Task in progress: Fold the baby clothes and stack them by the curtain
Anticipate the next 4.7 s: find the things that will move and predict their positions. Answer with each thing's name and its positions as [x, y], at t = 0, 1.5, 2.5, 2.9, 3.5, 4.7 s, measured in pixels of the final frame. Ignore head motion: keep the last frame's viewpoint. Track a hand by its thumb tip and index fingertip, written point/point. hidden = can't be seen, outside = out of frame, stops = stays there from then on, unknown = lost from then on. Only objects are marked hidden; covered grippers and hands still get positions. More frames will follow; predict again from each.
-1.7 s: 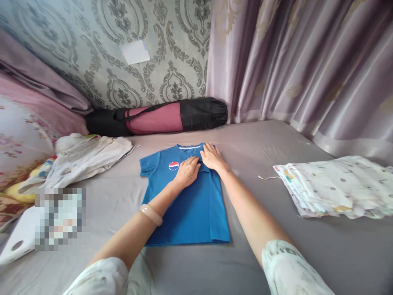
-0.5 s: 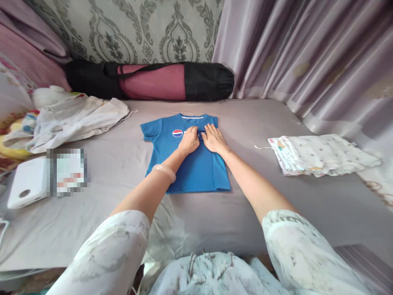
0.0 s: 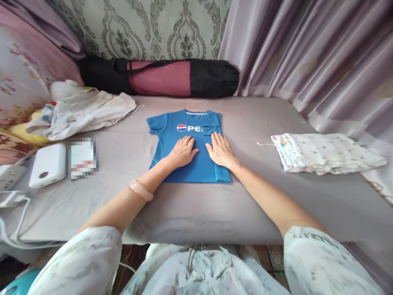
blue Pepsi T-shirt: [191, 147] [191, 147] [181, 144] [180, 143] [187, 146] [194, 147]
left hand: [197, 151]/[194, 141] [176, 167]/[175, 154] [157, 163]/[156, 159] [159, 165]/[158, 161] [167, 170]/[172, 164] [170, 167]/[176, 165]
right hand: [208, 145]/[213, 135] [207, 117]/[213, 114] [146, 123]/[151, 121] [151, 122]/[150, 120] [184, 109]/[185, 110] [188, 127]/[188, 114]

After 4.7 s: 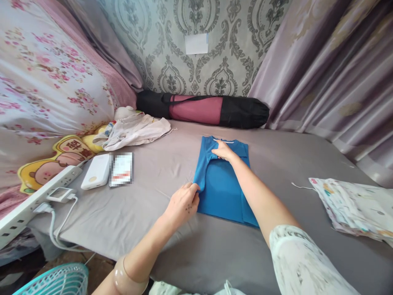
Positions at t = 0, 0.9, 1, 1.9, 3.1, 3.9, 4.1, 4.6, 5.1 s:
left hand: [195, 194]/[200, 193] [207, 184]/[206, 171] [208, 184]/[206, 170] [212, 192]/[209, 175] [206, 145]/[208, 141] [207, 145]/[208, 141] [204, 146]/[209, 140] [206, 140]/[207, 138] [207, 143]/[210, 142]
right hand: [213, 153]/[215, 141] [205, 137]/[204, 137] [205, 137]/[204, 137] [198, 145]/[202, 139] [221, 143]/[221, 143] [217, 152]/[213, 145] [218, 152]/[210, 145] [217, 153]/[208, 152] [202, 154]/[207, 145]

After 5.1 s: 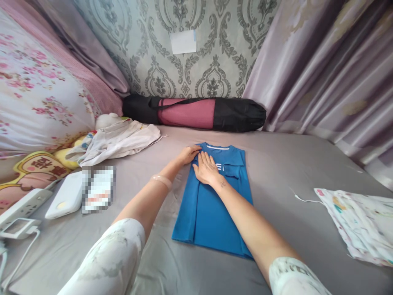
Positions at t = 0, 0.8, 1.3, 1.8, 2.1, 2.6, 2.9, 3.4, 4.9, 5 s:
left hand: [199, 151]/[204, 149] [187, 174]/[195, 168] [193, 230]/[198, 208] [192, 231]/[201, 213] [182, 219]/[189, 201] [169, 212]/[178, 197] [166, 212]/[175, 197] [168, 212]/[175, 197] [213, 152]/[208, 146] [214, 152]/[209, 144]
right hand: [194, 164]/[199, 153] [193, 164]/[200, 154] [188, 153]/[194, 146] [190, 152]/[194, 146] [186, 163]/[191, 154] [183, 172]/[190, 162] [174, 197]/[183, 179] [173, 204]/[181, 187] [227, 154]/[231, 147] [225, 153]/[231, 146]

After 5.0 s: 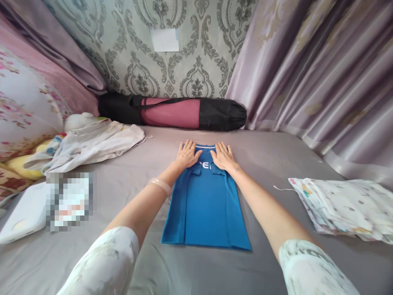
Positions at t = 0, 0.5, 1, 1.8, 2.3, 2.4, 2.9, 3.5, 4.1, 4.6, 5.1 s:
blue Pepsi T-shirt: [206, 194] [206, 194] [206, 194] [206, 194] [206, 194] [206, 194] [208, 197] [206, 196] [206, 187] [205, 181] [205, 181]
left hand: [201, 151]/[196, 144] [199, 153]/[192, 145] [198, 166]/[192, 157] [193, 199]/[187, 180] [199, 233]/[195, 206] [200, 236]/[195, 206] [198, 250]/[196, 234] [186, 238]/[190, 224] [176, 213]/[177, 209] [179, 196]/[176, 198] [176, 195]/[174, 185]
right hand: [212, 152]/[216, 144] [214, 152]/[217, 146] [211, 166]/[215, 157] [216, 192]/[221, 177] [209, 226]/[212, 201] [210, 225]/[213, 201] [203, 251]/[200, 225] [237, 231]/[221, 213] [238, 220]/[230, 211] [235, 202]/[238, 209] [239, 204]/[236, 193]

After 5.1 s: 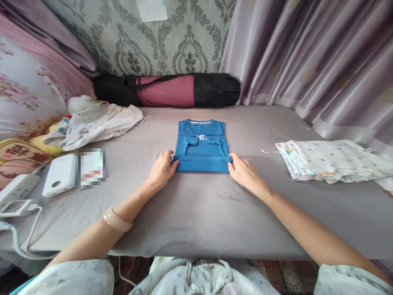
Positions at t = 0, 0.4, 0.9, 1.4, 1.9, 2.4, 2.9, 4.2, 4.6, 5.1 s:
left hand: [178, 160]/[175, 153] [200, 179]/[200, 161] [198, 180]/[199, 163] [189, 170]/[193, 158] [187, 165]/[188, 153] [189, 169]/[191, 157] [197, 171]/[199, 159] [191, 173]/[194, 165] [192, 165]/[194, 165] [178, 164]/[187, 159]
right hand: [231, 163]/[229, 157] [204, 177]/[200, 161] [201, 177]/[198, 164] [208, 172]/[207, 159] [215, 165]/[216, 151] [216, 169]/[217, 155] unknown

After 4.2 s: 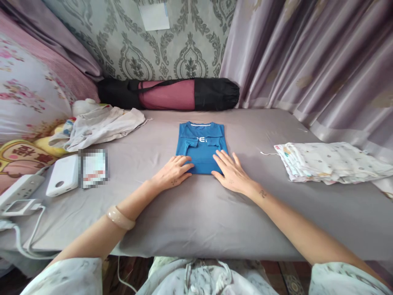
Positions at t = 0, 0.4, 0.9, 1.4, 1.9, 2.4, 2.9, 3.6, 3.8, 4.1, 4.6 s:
blue Pepsi T-shirt: [201, 149] [202, 147] [202, 146] [202, 154] [202, 164] [204, 154] [204, 149] stops
left hand: [192, 174]/[194, 166] [192, 166]/[194, 166] [179, 165]/[188, 160] [174, 174]/[187, 169] [174, 184]/[178, 179] [179, 145]/[180, 148] [180, 137]/[180, 139] [181, 137]/[179, 140] [177, 138]/[174, 141] [178, 154]/[174, 152] [177, 159]/[174, 154]
right hand: [213, 171]/[214, 156] [207, 171]/[202, 165] [230, 165]/[218, 158] [237, 173]/[219, 167] [239, 186]/[225, 181] [226, 146]/[226, 150] [225, 137]/[225, 139] [224, 139]/[227, 140] [225, 136]/[227, 140] [204, 144]/[204, 139] [199, 149]/[202, 141]

